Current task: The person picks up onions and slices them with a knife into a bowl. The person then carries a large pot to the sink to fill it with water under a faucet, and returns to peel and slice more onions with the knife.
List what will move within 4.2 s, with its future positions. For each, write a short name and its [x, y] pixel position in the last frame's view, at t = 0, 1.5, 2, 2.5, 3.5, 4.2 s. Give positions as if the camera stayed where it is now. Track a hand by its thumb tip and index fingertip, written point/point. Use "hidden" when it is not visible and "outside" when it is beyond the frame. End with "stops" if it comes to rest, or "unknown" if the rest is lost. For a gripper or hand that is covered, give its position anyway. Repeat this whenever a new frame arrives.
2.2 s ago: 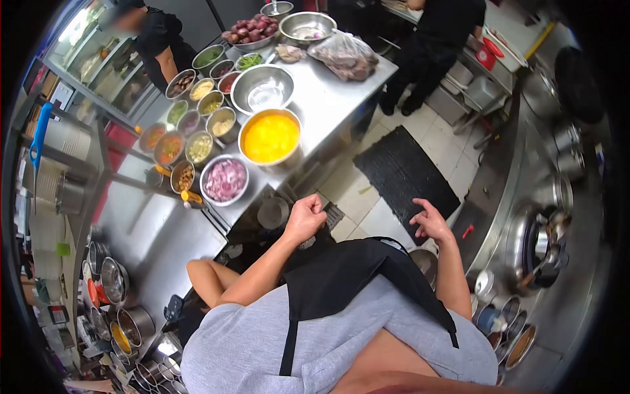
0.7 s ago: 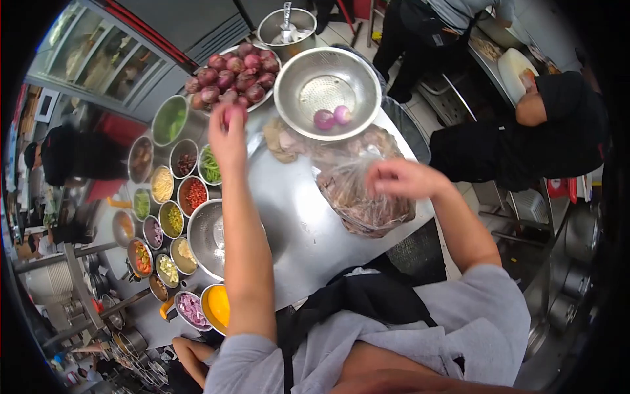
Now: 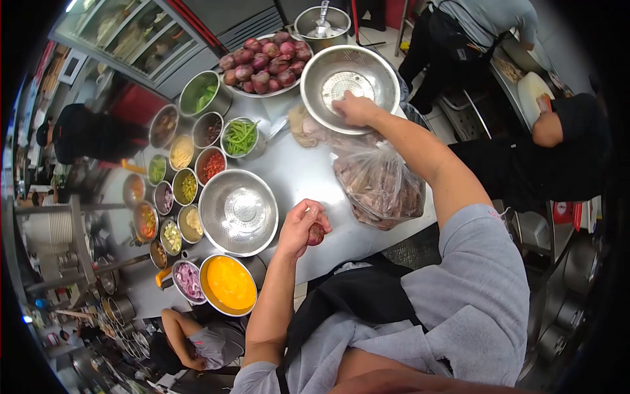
peeled purple onions: hidden [417, 144] [387, 143] [367, 148] hidden [250, 117]
handful of unpeeled red onions: [314, 233] [234, 84] [228, 100] [212, 148] [235, 315] [241, 342]
left hand: [317, 206]/[323, 211] [250, 74]/[242, 68] [239, 82]/[233, 83] [184, 157]/[198, 121] [227, 325]/[231, 309] [230, 355]/[235, 330]
right hand: [346, 118]/[338, 109] [416, 131]/[409, 115] [381, 128]/[373, 114] [362, 128]/[352, 115] [235, 94]/[230, 83] [244, 127]/[247, 123]

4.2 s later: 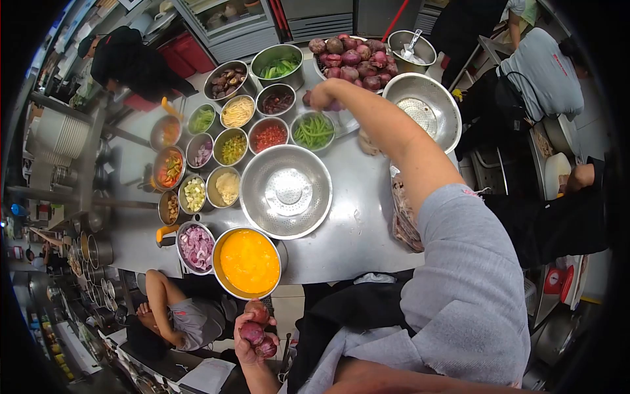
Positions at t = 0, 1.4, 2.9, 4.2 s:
handful of unpeeled red onions: [257, 330] [293, 382] outside [149, 389]
left hand: [242, 342]/[252, 315] [290, 371]/[290, 365] outside [144, 390]/[142, 381]
right hand: [321, 111]/[322, 109] [305, 95]/[294, 75] [259, 331]/[246, 314] [126, 313]/[120, 301]

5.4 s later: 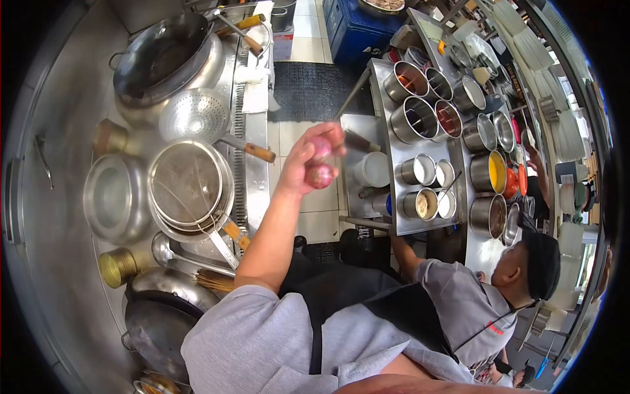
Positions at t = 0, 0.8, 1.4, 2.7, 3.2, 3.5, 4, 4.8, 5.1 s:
peeled purple onions: hidden hidden [432, 104] [486, 48] [456, 25] [438, 13] stops
handful of unpeeled red onions: [321, 158] [349, 20] outside outside outside outside outside [438, 6] [436, 19]
small steel bowl: hidden [487, 64] [487, 64] [487, 64] [487, 64] [487, 64] [486, 64] [437, 22] [438, 23]
left hand: [308, 145]/[329, 126] [343, 4]/[354, 7] outside outside outside outside outside [444, 6]/[446, 9] [439, 17]/[442, 20]
right hand: [473, 321]/[479, 316] [483, 264]/[489, 258] [428, 120]/[423, 124] [496, 50]/[496, 54] [508, 66]/[508, 69] [504, 69]/[504, 72] [497, 71]/[497, 74] [445, 25]/[444, 27] [442, 27]/[441, 29]

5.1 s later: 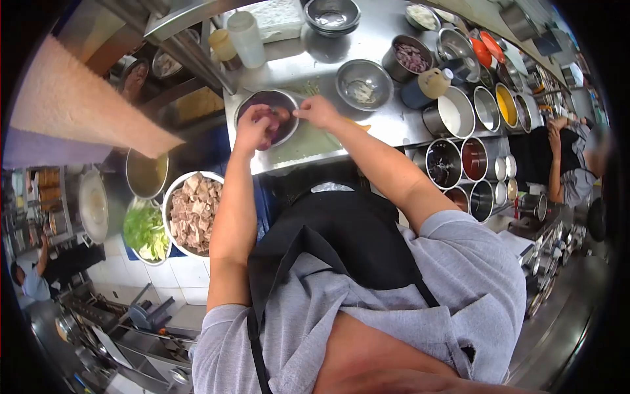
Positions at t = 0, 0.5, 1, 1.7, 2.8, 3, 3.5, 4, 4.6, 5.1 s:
handful of unpeeled red onions: [270, 126] [281, 120] hidden hidden [301, 129] stops
single red onion: hidden hidden hidden hidden [255, 212] [243, 222] [269, 179] [354, 131] [365, 106] [346, 99]
orange-handled knife: [362, 128] [362, 128] [362, 128] [362, 128] [317, 130] [321, 135] [381, 180] [456, 199] [496, 170] [477, 134]
left hand: [268, 121]/[268, 111] [280, 91]/[280, 87] [320, 137]/[318, 125] [301, 128]/[309, 111] [266, 222]/[259, 199] [250, 230]/[243, 207] [276, 183]/[267, 161] [364, 134]/[355, 117] [375, 114]/[363, 92] [356, 102]/[347, 84]
right hand: [295, 115]/[303, 118] [374, 86]/[372, 85] [319, 112]/[323, 110] [316, 103]/[320, 87] [333, 124]/[326, 107] [341, 130]/[339, 111] [361, 163]/[365, 147] [384, 161]/[378, 147] [394, 135]/[394, 104] [371, 123]/[371, 94]

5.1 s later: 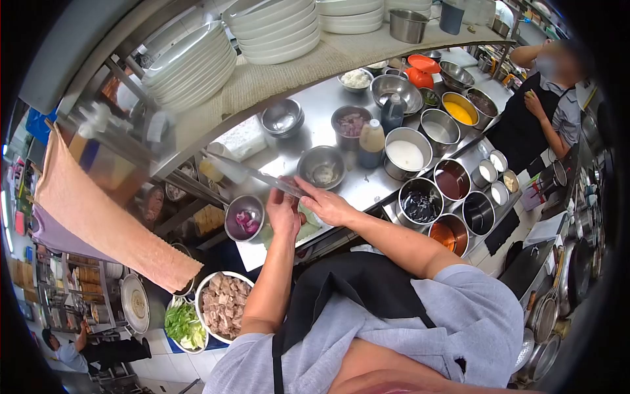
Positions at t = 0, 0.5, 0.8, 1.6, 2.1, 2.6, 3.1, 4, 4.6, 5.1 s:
single red onion: [285, 189] [302, 195] [307, 200] [321, 209] [312, 203] [297, 189] [307, 188] [314, 201] [307, 195] [295, 195]
orange-handled knife: [276, 183] [289, 178] [293, 180] [303, 186] [304, 178] [308, 171] [298, 172] [311, 185] [302, 168] [304, 177]
left hand: [292, 189]/[284, 178] [309, 195]/[298, 184] [313, 196]/[307, 188] [311, 196]/[324, 203] [305, 200]/[311, 193] [289, 180]/[290, 176] [306, 179]/[303, 169] [321, 200]/[317, 193] [302, 199]/[302, 184] [298, 198]/[294, 187]
right hand: [303, 200]/[302, 178] [315, 199]/[314, 180] [321, 199]/[321, 186] [330, 203]/[330, 192] [322, 187]/[324, 186] [326, 179]/[327, 168] [320, 184]/[318, 170] [324, 196]/[324, 192] [315, 173]/[324, 173] [323, 184]/[325, 178]

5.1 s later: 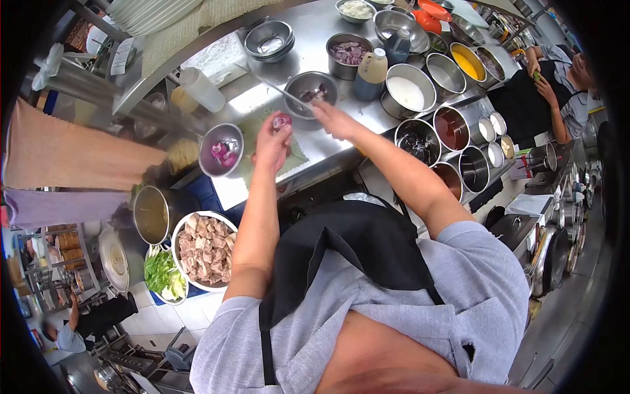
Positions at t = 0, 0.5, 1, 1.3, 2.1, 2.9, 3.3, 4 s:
single red onion: [282, 122] [293, 120] [278, 123] [256, 123] [267, 126] hidden hidden hidden
orange-handled knife: [295, 100] [296, 99] [293, 102] [290, 135] [295, 125] [286, 203] hidden hidden
left hand: [285, 125]/[281, 113] [293, 119]/[295, 111] [283, 123]/[279, 119] [262, 126]/[248, 118] [264, 123]/[254, 116] [247, 348]/[246, 351] [266, 377]/[266, 376] [215, 370]/[214, 369]
right hand: [315, 111]/[316, 105] [317, 115]/[308, 110] [315, 124]/[309, 119] [306, 144]/[310, 131] [326, 146]/[316, 127] [260, 305]/[243, 307] [229, 317]/[220, 315] [189, 321]/[189, 321]

